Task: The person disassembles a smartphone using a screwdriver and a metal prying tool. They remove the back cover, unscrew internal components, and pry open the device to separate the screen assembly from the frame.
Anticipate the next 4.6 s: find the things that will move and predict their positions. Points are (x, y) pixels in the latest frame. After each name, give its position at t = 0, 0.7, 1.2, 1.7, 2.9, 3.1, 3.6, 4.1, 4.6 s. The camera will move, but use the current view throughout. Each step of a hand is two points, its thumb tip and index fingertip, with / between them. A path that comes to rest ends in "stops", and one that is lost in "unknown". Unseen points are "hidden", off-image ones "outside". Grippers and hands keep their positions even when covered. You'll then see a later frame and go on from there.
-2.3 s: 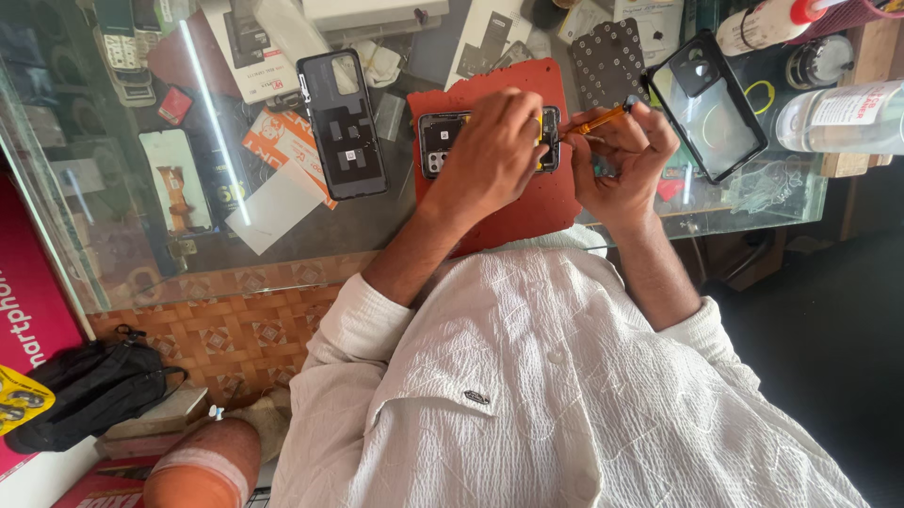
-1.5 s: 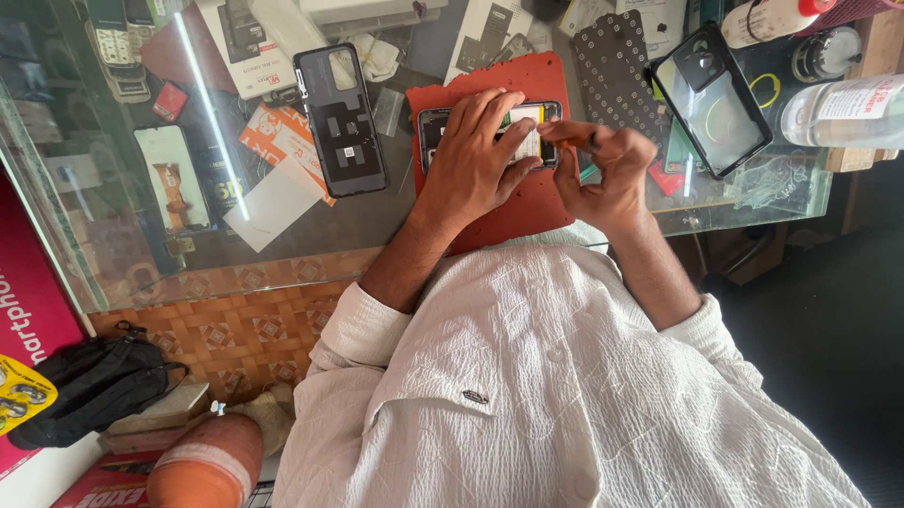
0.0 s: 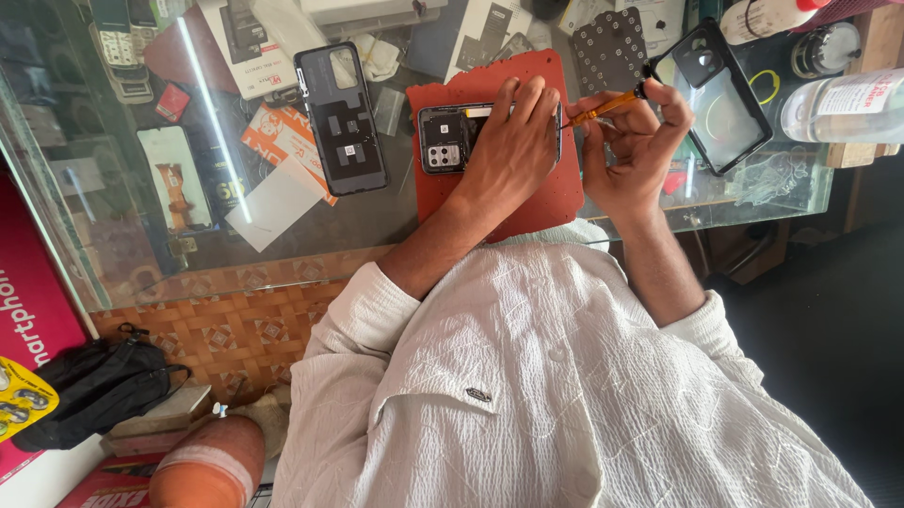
orange screwdriver: (605, 107) (586, 116) (565, 129) (569, 119) (583, 108) (594, 109) (607, 107) (572, 126) (579, 118)
black phone back cover: (340, 119) (340, 119) (340, 122) (360, 128) (345, 131) stops
left hand: (541, 137)/(539, 109) (367, 126)/(348, 127) (345, 140)/(321, 123) (355, 140)/(342, 119) (537, 161)/(529, 138) (549, 154)/(541, 127) (543, 140)/(534, 132) (393, 137)/(379, 135) (420, 153)/(418, 138)
right hand: (590, 121)/(648, 84) (574, 130)/(618, 100) (547, 125)/(570, 117) (563, 132)/(586, 110) (568, 120)/(608, 86) (582, 120)/(628, 92) (592, 123)/(651, 83) (558, 122)/(590, 110) (572, 125)/(599, 97)

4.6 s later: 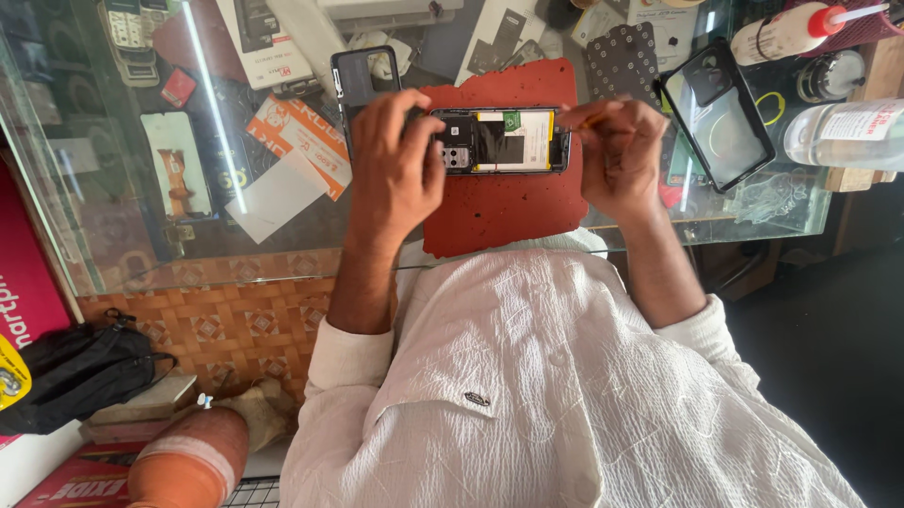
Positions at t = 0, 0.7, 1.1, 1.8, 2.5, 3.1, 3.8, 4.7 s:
orange screwdriver: (593, 120) (596, 122) (603, 118) (603, 115) (597, 107) (591, 111) (589, 114) (511, 112)
black phone back cover: (369, 99) (369, 99) (369, 99) (369, 99) (369, 99) (351, 119) (327, 121) (324, 114)
left hand: (433, 145)/(432, 130) (416, 142)/(429, 122) (533, 152)/(530, 135) (420, 127)/(417, 118) (444, 154)/(422, 128) (390, 133)/(370, 100) (358, 138)/(333, 116) (349, 127)/(327, 103)
right hand: (585, 127)/(616, 100) (602, 131)/(622, 107) (601, 128)/(642, 100) (589, 128)/(636, 95) (576, 110)/(621, 79) (581, 128)/(620, 97) (590, 133)/(619, 101) (515, 140)/(516, 80)

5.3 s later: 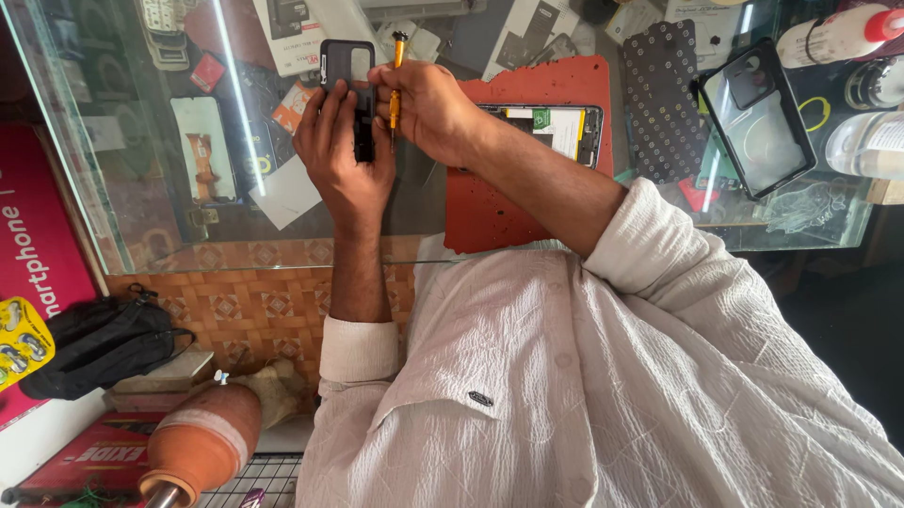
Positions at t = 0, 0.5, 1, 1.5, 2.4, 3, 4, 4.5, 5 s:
orange screwdriver: (395, 87) (506, 92) (671, 141) (625, 152) (647, 151) (670, 134) (631, 94) (622, 99) (643, 80)
black phone back cover: (349, 107) (368, 123) (408, 147) (408, 147) (408, 147) (408, 132) (413, 146) stops
left hand: (376, 120)/(351, 96) (397, 130)/(374, 112) (490, 230)/(483, 220) (498, 240)/(498, 233) (465, 211)/(468, 208) (445, 161)/(449, 149) (397, 158)/(394, 155) (489, 150)/(484, 124) (568, 176)/(575, 131)
right hand: (393, 68)/(379, 80) (502, 117)/(489, 122) (658, 143)/(679, 119) (610, 160)/(655, 120) (633, 155)/(679, 119) (656, 140)/(737, 106) (624, 103)/(667, 83) (613, 106)/(648, 83) (618, 89)/(669, 64)

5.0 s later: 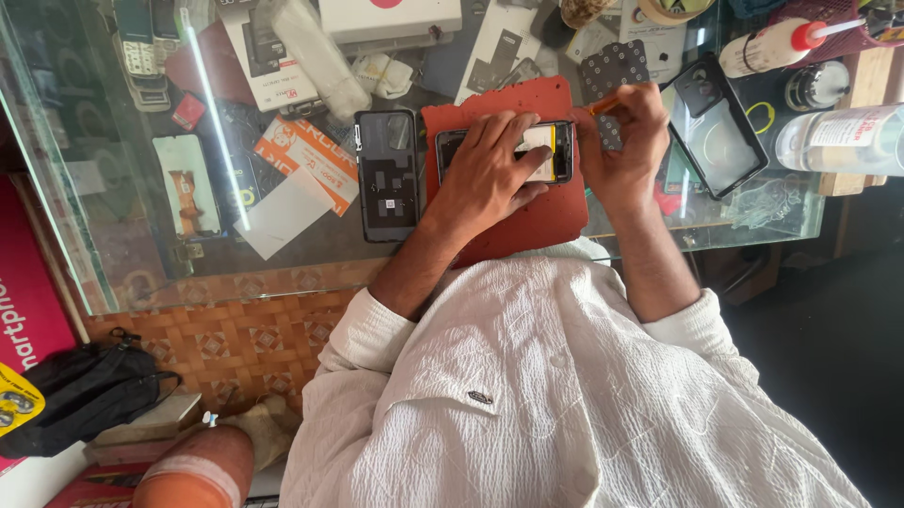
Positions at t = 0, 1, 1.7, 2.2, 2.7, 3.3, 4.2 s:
orange screwdriver: (600, 106) (593, 114) (617, 123) (643, 118) (662, 115) (603, 117) (582, 124)
left hand: (540, 195)/(543, 154) (541, 203)/(551, 152) (561, 140)/(553, 138) (554, 135)/(544, 117) (550, 124)/(546, 110) (452, 126)/(439, 107) (457, 181)/(443, 146)
right hand: (579, 114)/(621, 91) (580, 128)/(617, 85) (607, 135)/(665, 88) (628, 133)/(688, 92) (647, 125)/(719, 89) (582, 134)/(639, 103) (565, 124)/(591, 100)

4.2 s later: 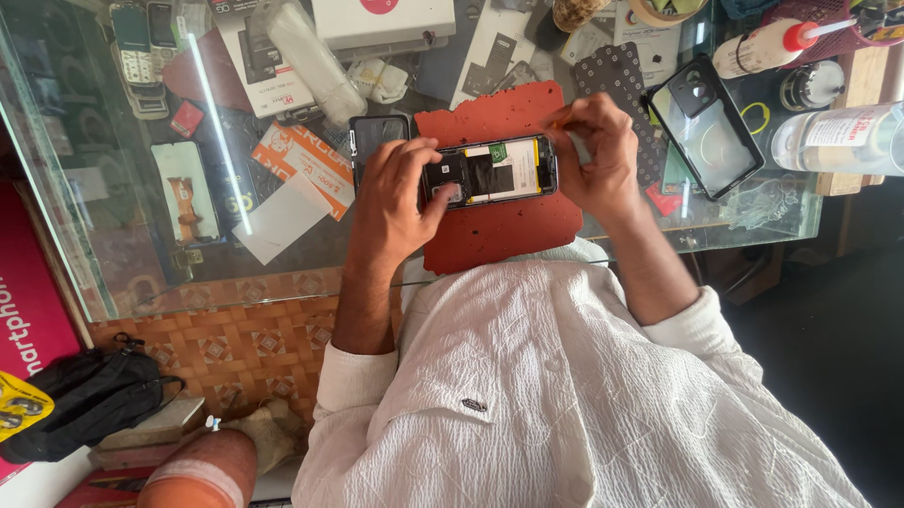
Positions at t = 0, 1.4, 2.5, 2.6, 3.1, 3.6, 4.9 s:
orange screwdriver: (572, 127) (598, 114) (585, 132) (546, 140) (477, 139) (452, 153) (439, 125)
left hand: (449, 186)/(434, 152) (543, 144)/(536, 139) (402, 168)/(393, 152) (381, 187)/(373, 171) (437, 218)/(416, 182) (438, 217)/(417, 191) (441, 208)/(426, 185)
right hand: (555, 127)/(580, 103) (584, 125)/(643, 94) (566, 144)/(621, 93) (536, 150)/(580, 99) (464, 158)/(496, 109) (443, 170)/(464, 126) (432, 143)/(443, 77)

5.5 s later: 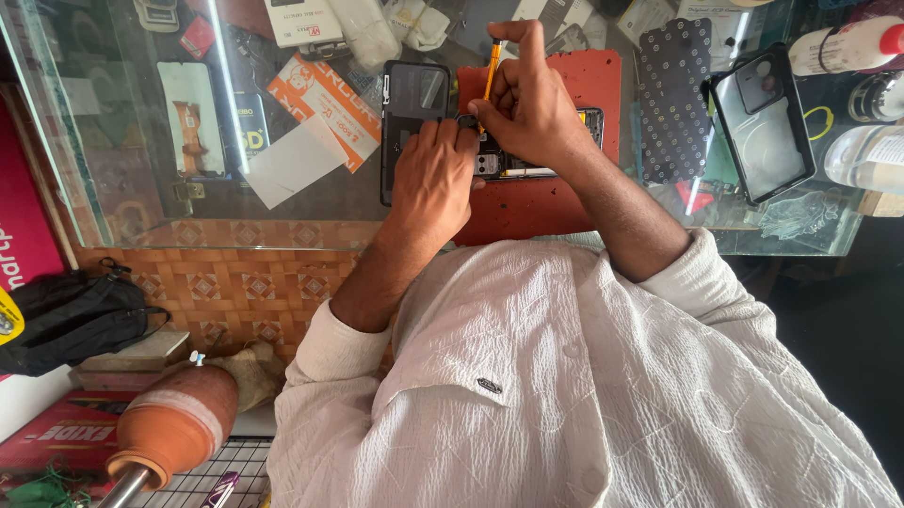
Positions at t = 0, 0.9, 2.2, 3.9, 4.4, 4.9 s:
orange screwdriver: (490, 82) (640, 132) (779, 122) stops
opened smartphone: (528, 145) (532, 147) (526, 153) (537, 184) (546, 206) (550, 209)
metal prying tool: hidden hidden hidden hidden (692, 159) (691, 188)
left hand: (475, 176)/(466, 147) (485, 190)/(471, 152) (482, 186)/(485, 105) (548, 159)/(519, 90) (551, 173)/(550, 171) (560, 184)/(534, 106)
right hand: (478, 103)/(502, 27) (628, 120)/(635, 74) (517, 190)/(515, 106) outside (788, 143)/(777, 130) (647, 167)/(656, 174)

